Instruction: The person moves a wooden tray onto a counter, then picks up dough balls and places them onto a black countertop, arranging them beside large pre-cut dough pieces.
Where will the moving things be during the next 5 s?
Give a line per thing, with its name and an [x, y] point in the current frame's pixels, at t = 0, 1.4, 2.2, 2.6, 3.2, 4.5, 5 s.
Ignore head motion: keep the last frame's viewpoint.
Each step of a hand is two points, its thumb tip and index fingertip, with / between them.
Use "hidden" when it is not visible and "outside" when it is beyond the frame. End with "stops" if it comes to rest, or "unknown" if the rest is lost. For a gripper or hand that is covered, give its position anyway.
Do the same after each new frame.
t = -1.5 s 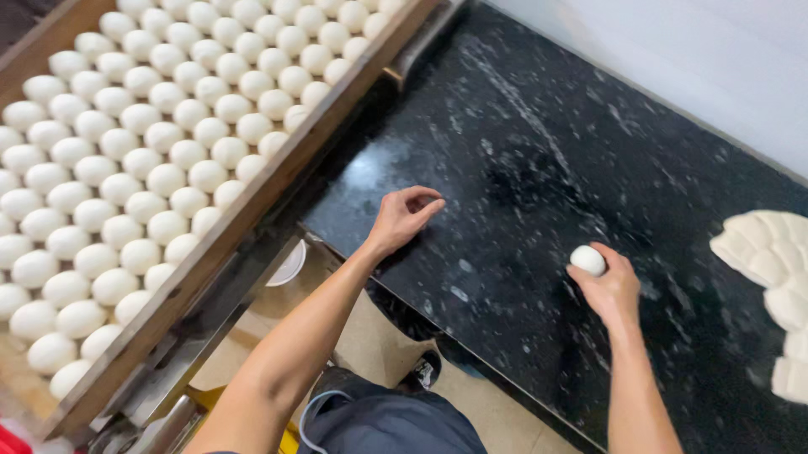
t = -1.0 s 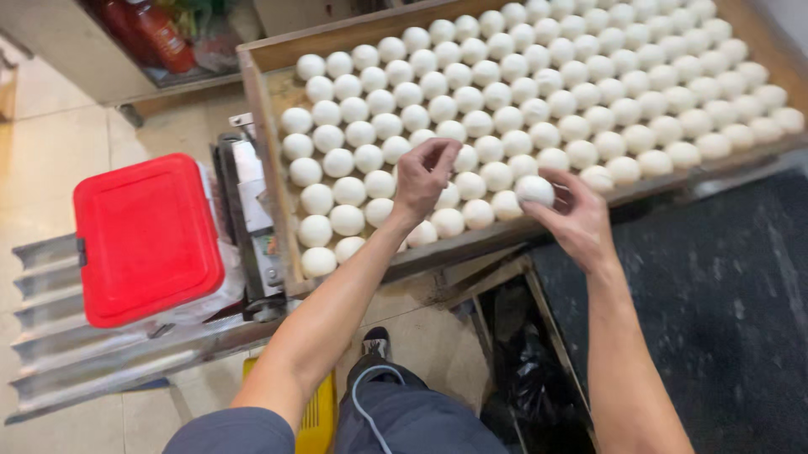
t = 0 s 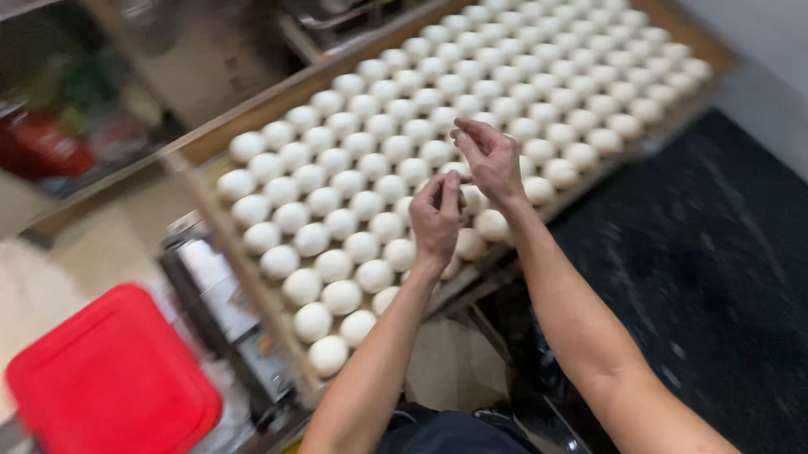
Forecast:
white dough ball: hidden outside outside [794, 397] [804, 408] outside outside
left hand: [453, 175]/[469, 181] [690, 293]/[686, 301] [680, 307]/[668, 304] [682, 310]/[671, 307] [680, 309]/[672, 306] [680, 309]/[676, 304] [679, 298]/[671, 291]
right hand: [461, 136]/[458, 122] outside [741, 389]/[755, 392] [720, 380]/[733, 382] [737, 389]/[754, 394] [778, 337]/[799, 352] [805, 359]/outside

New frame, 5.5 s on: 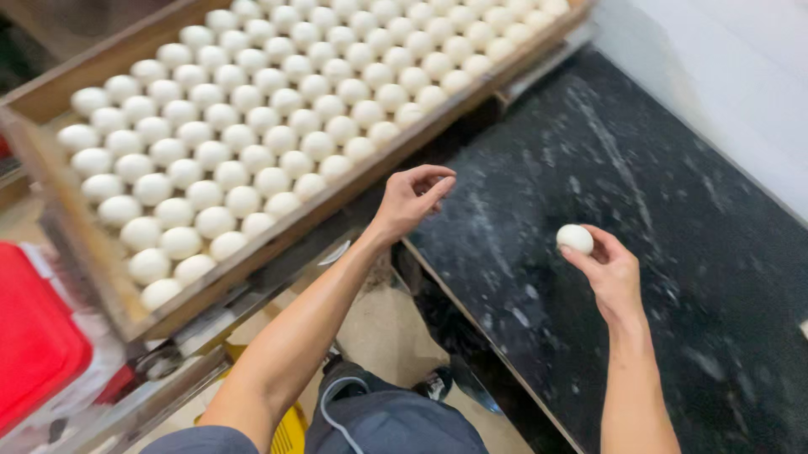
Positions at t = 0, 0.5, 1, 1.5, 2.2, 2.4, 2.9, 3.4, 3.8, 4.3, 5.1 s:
white dough ball: [574, 240] [70, 121] outside outside hidden hidden hidden hidden hidden hidden hidden
left hand: [448, 184]/[451, 179] [164, 154]/[172, 154] [149, 167]/[161, 166] outside outside outside unknown
right hand: [565, 253]/[578, 229] [198, 142]/[183, 100] [124, 122]/[111, 84] outside outside outside unknown

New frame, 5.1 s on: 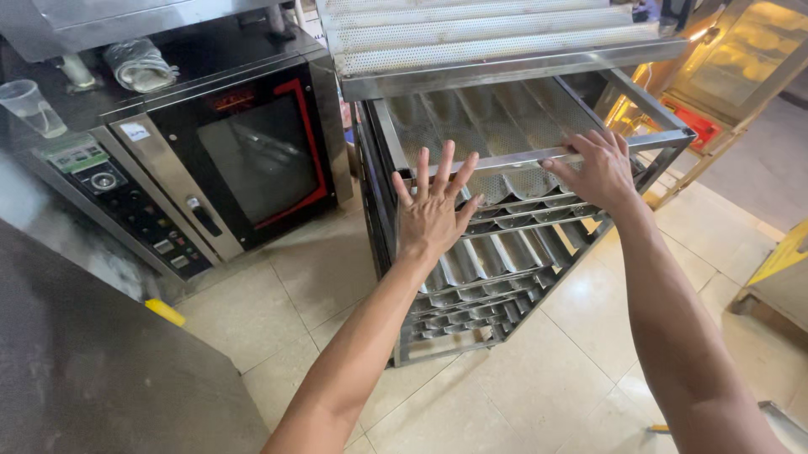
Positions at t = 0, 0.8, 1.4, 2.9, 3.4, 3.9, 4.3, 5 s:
wheeled metal rack of baguette pans: [499, 208] [536, 197] [512, 150] [443, 143] [443, 143] [443, 143] [443, 143] hidden
long wooden tray: hidden hidden hidden outside outside [649, 92] outside hidden
left hand: [478, 197]/[472, 155] [507, 189]/[498, 139] [492, 152]/[497, 101] outside outside [368, 35]/outside outside unknown
right hand: [543, 166]/[563, 146] [568, 147]/[580, 127] [565, 105]/[584, 88] outside outside outside unknown

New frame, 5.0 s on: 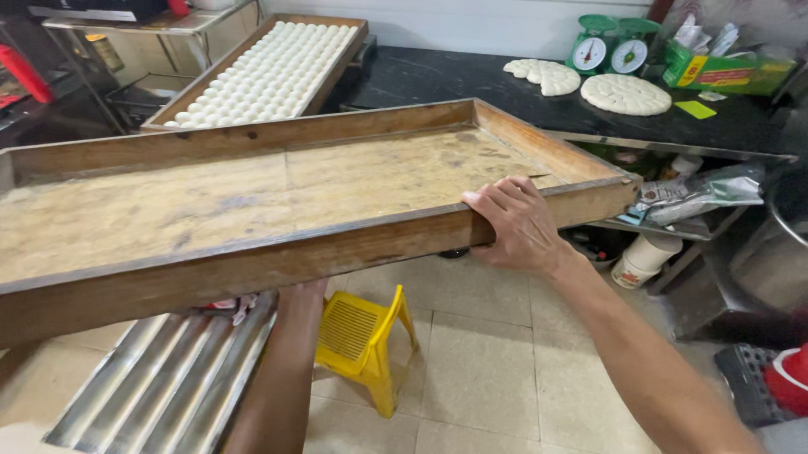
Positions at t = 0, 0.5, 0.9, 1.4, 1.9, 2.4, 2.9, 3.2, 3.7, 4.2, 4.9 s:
long wooden tray: [297, 204] [355, 170] [376, 157] [386, 140] [372, 139] [384, 155] [413, 147] stops
white dough ball: hidden hidden hidden hidden hidden [558, 93] [558, 93] [585, 96] [602, 101] [632, 90] [616, 100]
left hand: [265, 210]/[293, 190] [363, 151]/[376, 144] [399, 124]/[404, 121] [411, 102]/[410, 99] [423, 135]/[427, 128] [445, 195]/[450, 194] [539, 163]/[549, 172] [562, 110]/[567, 117] [560, 110]/[556, 115] [565, 103]/[562, 106] [570, 98]/[566, 101]
right hand: [473, 245]/[464, 196] [518, 162]/[510, 122] [524, 118]/[515, 85] [504, 61]/[490, 38] [485, 57]/[471, 42] [496, 104]/[483, 87] [595, 106]/[591, 111] [584, 95]/[586, 106] [594, 109]/[605, 109] [614, 105]/[628, 102] [602, 116]/[610, 113]

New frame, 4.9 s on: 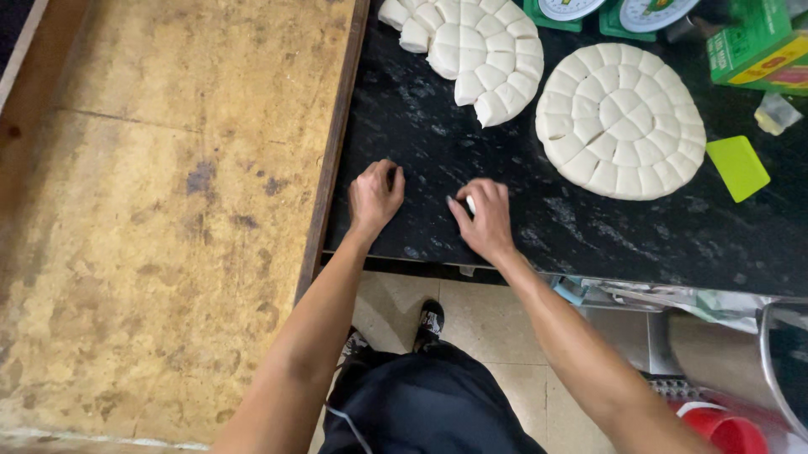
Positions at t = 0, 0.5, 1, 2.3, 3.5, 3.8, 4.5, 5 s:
white dough ball: [472, 203] [474, 187] [478, 180] [294, 108] [306, 115] stops
white dough ball: [489, 110] [489, 110] [489, 110] [489, 110] [504, 174] [510, 174] [491, 160] [484, 155]
right hand: [455, 201]/[468, 195] [453, 187]/[469, 180] [462, 176]/[473, 174] [303, 118]/[293, 85] [499, 169]/[521, 157] [491, 170]/[505, 162] [465, 159]/[484, 155] [460, 153]/[479, 151]

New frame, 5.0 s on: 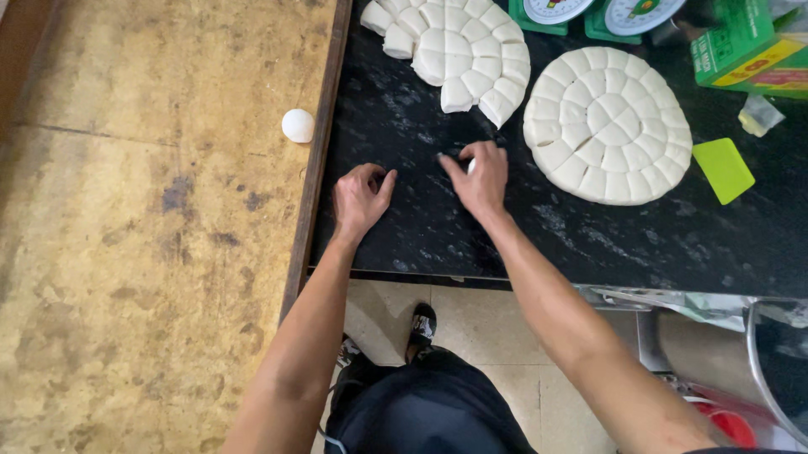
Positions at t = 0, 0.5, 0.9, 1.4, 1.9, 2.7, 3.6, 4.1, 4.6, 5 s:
white dough ball: [472, 166] [474, 164] [502, 158] [441, 179] [253, 151] stops
white dough piece: [496, 107] [496, 107] [496, 107] [496, 107] [496, 107] [468, 99] [444, 211] [368, 186] [357, 181] [355, 179]
white dough piece: [509, 91] [509, 91] [509, 91] [509, 91] [509, 91] [487, 87] [458, 167] [420, 186] [472, 196] [447, 225]
left hand: [394, 172]/[382, 174] [395, 171]/[384, 174] [396, 173]/[384, 175] [396, 177]/[385, 177] [395, 177]/[382, 165] [362, 172]/[352, 176] [379, 176]/[369, 181] [380, 180]/[369, 157] [373, 173]/[359, 152] [367, 173]/[355, 152]
right hand: [448, 163]/[466, 161] [454, 164]/[468, 163] [475, 155]/[488, 155] [441, 189]/[447, 160] [284, 157]/[283, 129] [466, 80]/[484, 94] [444, 199]/[439, 187] [423, 165]/[415, 162] [457, 184]/[469, 182] [431, 215]/[442, 208]

